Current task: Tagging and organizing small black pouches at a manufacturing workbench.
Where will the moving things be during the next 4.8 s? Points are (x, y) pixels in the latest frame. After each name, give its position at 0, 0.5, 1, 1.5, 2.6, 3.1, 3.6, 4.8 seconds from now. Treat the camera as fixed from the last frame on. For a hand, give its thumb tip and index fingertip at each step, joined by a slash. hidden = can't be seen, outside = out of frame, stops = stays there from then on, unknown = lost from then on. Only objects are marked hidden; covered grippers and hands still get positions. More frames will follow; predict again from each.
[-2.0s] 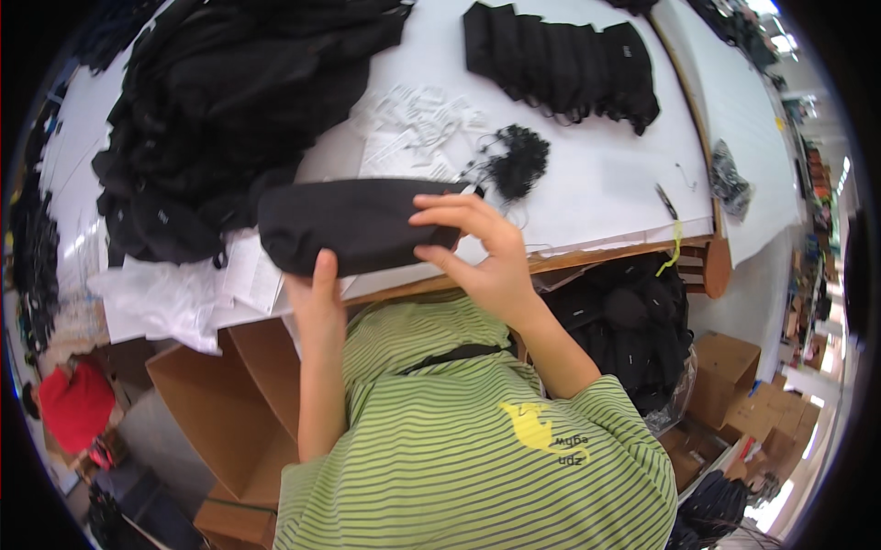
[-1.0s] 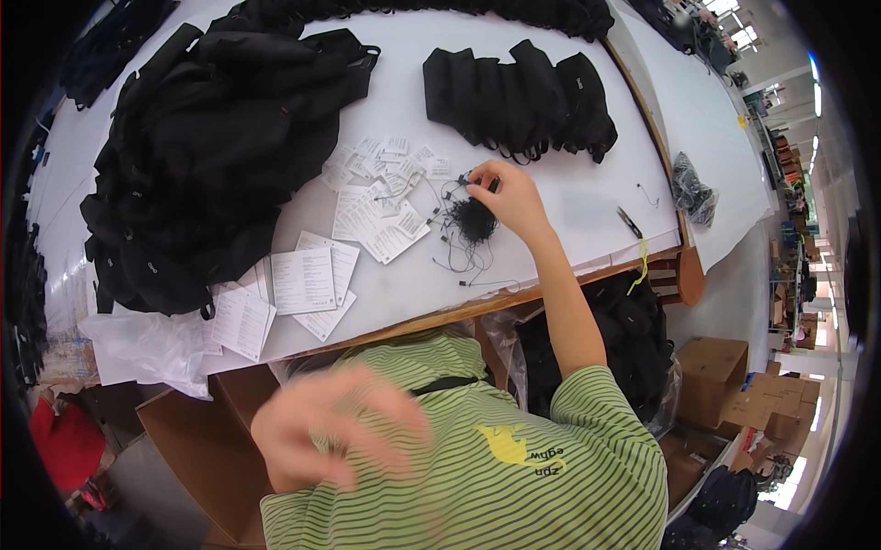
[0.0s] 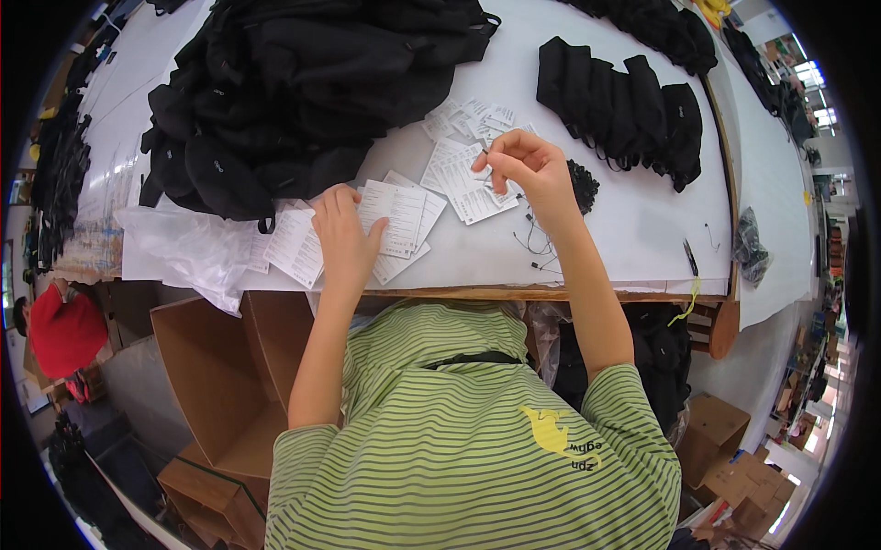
black zip pouch: hidden hidden hidden hidden (393, 176) (414, 189) (418, 216) (422, 220)
black and white folded hang tag: (391, 217) (411, 231) (413, 250) (445, 287) (427, 254) (430, 262) (443, 284) (454, 293)
black tag string: (487, 151) (457, 218) (444, 214) (433, 239) (416, 268) (434, 266) (456, 264) (450, 264)
left hand: (381, 219)/(355, 196) (441, 242)/(413, 202) (424, 243)/(424, 236) (424, 237)/(425, 238) (392, 279)/(385, 266) (407, 276)/(402, 270) (425, 277)/(417, 267) (444, 283)/(439, 281)
right hand: (484, 160)/(487, 165) (455, 220)/(457, 218) (450, 227)/(457, 222) (444, 247)/(447, 246) (426, 272)/(425, 263) (433, 279)/(432, 272) (488, 273)/(489, 253) (459, 261)/(462, 267)

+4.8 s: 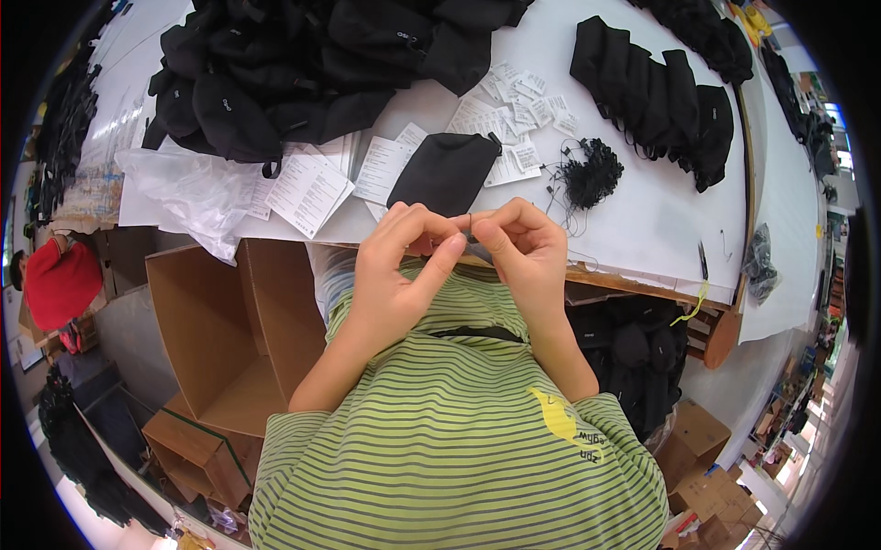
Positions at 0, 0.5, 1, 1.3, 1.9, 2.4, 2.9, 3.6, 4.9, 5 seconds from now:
black zip pouch: (443, 173) (464, 168) (479, 167) (484, 164) (490, 150) (519, 170) (502, 213) (467, 277) (450, 306) (450, 304)
black and white folded hang tag: (476, 252) (488, 235) (518, 217) (528, 207) (591, 206) hidden hidden hidden (531, 264) (531, 264)
black tag string: (468, 224) (492, 249) (525, 236) (525, 239) (610, 225) hidden hidden hidden hidden hidden
left hand: (460, 243)/(454, 241) (488, 250)/(461, 224) (517, 246)/(507, 225) (518, 234)/(506, 226) (482, 134)/(507, 125) (486, 179)/(509, 179) (460, 221)/(478, 210) (444, 307)/(457, 291) (421, 311)/(437, 305) (422, 310)/(438, 302)
right hand: (479, 221)/(481, 228) (492, 239)/(504, 244) (541, 222)/(536, 231) (547, 215)/(539, 234) (643, 211)/(628, 228) (601, 200)/(615, 197) (545, 229)/(541, 202) (492, 275)/(493, 267) (475, 313)/(472, 301) (475, 311)/(472, 300)

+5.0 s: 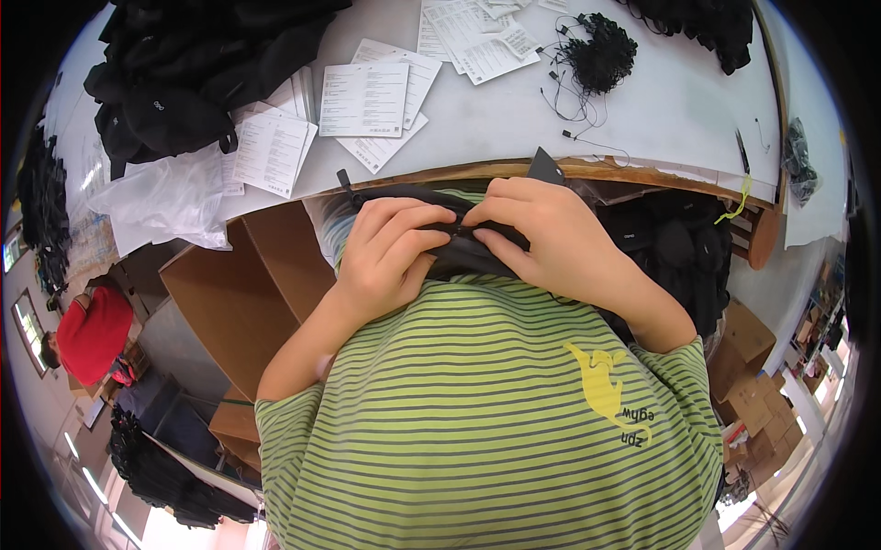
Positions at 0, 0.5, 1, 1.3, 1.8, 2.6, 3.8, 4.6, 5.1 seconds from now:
black zip pouch: (454, 234) (453, 232) (455, 226) (407, 192) (413, 197) (445, 240) (472, 202) (507, 107) (409, 74)
black and white folded hang tag: (545, 168) (541, 175) (570, 266) (566, 217) (645, 123) (553, 25) hidden hidden hidden
left hand: (426, 246)/(439, 234) (434, 248)/(448, 239) (426, 256)/(429, 238) (388, 218)/(387, 203) (425, 228)/(420, 200) (460, 266)/(466, 239) (464, 219)/(453, 196) outside (419, 95)/(418, 70)
right hand: (487, 237)/(480, 224) (486, 252)/(475, 240) (559, 266)/(544, 200) (554, 230)/(537, 198) (667, 106)/(606, 81) (569, 23)/(546, 36) (509, 230)/(515, 201) (557, 162)/(570, 142) (488, 158)/(495, 126)

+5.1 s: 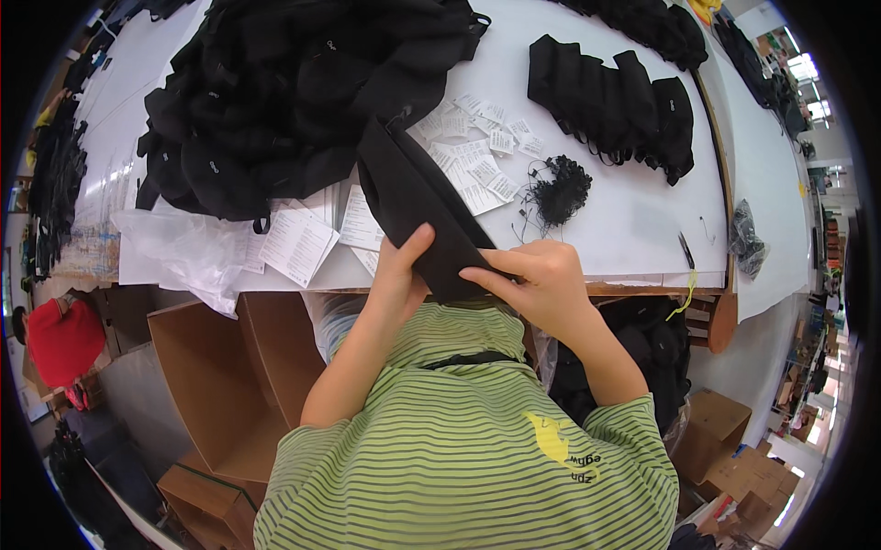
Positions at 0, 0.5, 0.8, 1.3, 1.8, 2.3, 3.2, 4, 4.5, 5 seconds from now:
black zip pouch: (424, 209) (443, 227) (466, 252) (409, 223) (383, 203) (443, 241) (475, 264) (660, 105) stops
black and white folded hang tag: (361, 220) (361, 220) (361, 220) (361, 220) (361, 220) (361, 220) (361, 220) (361, 220) (387, 209) (403, 223)
black tag string: hidden hidden hidden hidden hidden hidden hidden hidden (516, 232) (525, 203)
left hand: (430, 227)/(426, 204) (451, 247)/(443, 218) (473, 269)/(467, 237) (407, 218)/(417, 203) (349, 199)/(371, 186) (385, 258)/(367, 197) (392, 251)/(396, 242) (392, 247)/(357, 204) (387, 230)/(354, 185) (386, 215)/(385, 204)
right hand: (473, 277)/(480, 254) (507, 226)/(481, 208) (519, 186)/(530, 175) (455, 275)/(460, 267) (492, 254)/(504, 235) (509, 267)/(510, 225) (518, 275)/(508, 247) (552, 189)/(559, 186) (511, 234)/(523, 228) (520, 204)/(520, 204)

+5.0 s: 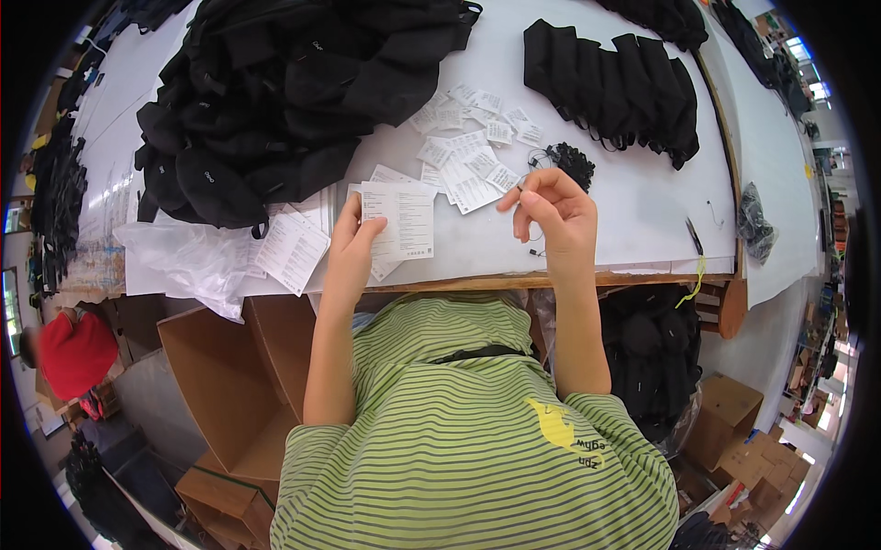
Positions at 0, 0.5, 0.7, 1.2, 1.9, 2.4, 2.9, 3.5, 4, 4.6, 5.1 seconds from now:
black zip pouch: hidden hidden hidden hidden hidden (402, 90) (428, 166) (428, 166) (425, 162) (404, 184) (392, 193)
black and white folded hang tag: (398, 221) (406, 246) (409, 249) (411, 260) (437, 265) (465, 250) (464, 252) (466, 254) (523, 219) (428, 260) (441, 231)
black tag string: (523, 195) (447, 232) (450, 231) (449, 236) (477, 227) (493, 222) (501, 228) (484, 232) (538, 234) (433, 241) (453, 237)
left hand: (381, 213)/(381, 201) (438, 251)/(422, 215) (432, 250)/(429, 232) (431, 258)/(434, 244) (333, 81)/(319, 78) (370, 95)/(377, 75) (467, 256)/(466, 230) (460, 239)/(459, 230) (471, 229)/(478, 208) (417, 254)/(410, 239) (382, 239)/(378, 233)
right hand: (517, 196)/(518, 196) (448, 243)/(455, 232) (451, 243)/(459, 230) (452, 241)/(461, 229) (461, 242)/(464, 243) (518, 197)/(514, 201) (520, 203)/(514, 208) (507, 206)/(499, 206) (539, 223)/(536, 226) (443, 252)/(443, 243) (481, 242)/(484, 221)

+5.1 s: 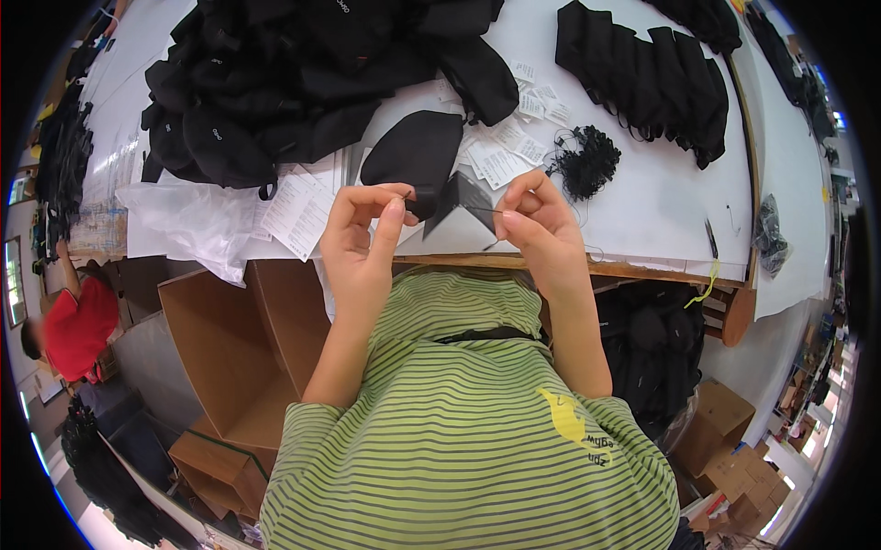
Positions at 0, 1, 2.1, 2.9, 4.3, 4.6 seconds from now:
black zip pouch: (413, 158) (420, 169) (445, 181) (451, 183) (494, 271) (492, 296)
black and white folded hang tag: (465, 201) (471, 224) (545, 187) (508, 230) (587, 186) (568, 186)
black tag string: (475, 209) (474, 240) (563, 222) hidden (562, 233) (561, 264)
left hand: (400, 205)/(395, 199) (459, 250)/(456, 244) (419, 196)/(429, 174) (433, 204)/(435, 190) (473, 303)/(467, 285) (474, 321)/(471, 303)
right hand: (504, 216)/(508, 196) (483, 232)/(482, 229) (595, 207)/(591, 221) (528, 241)/(541, 226) (605, 182)/(578, 190) (592, 187)/(562, 191)

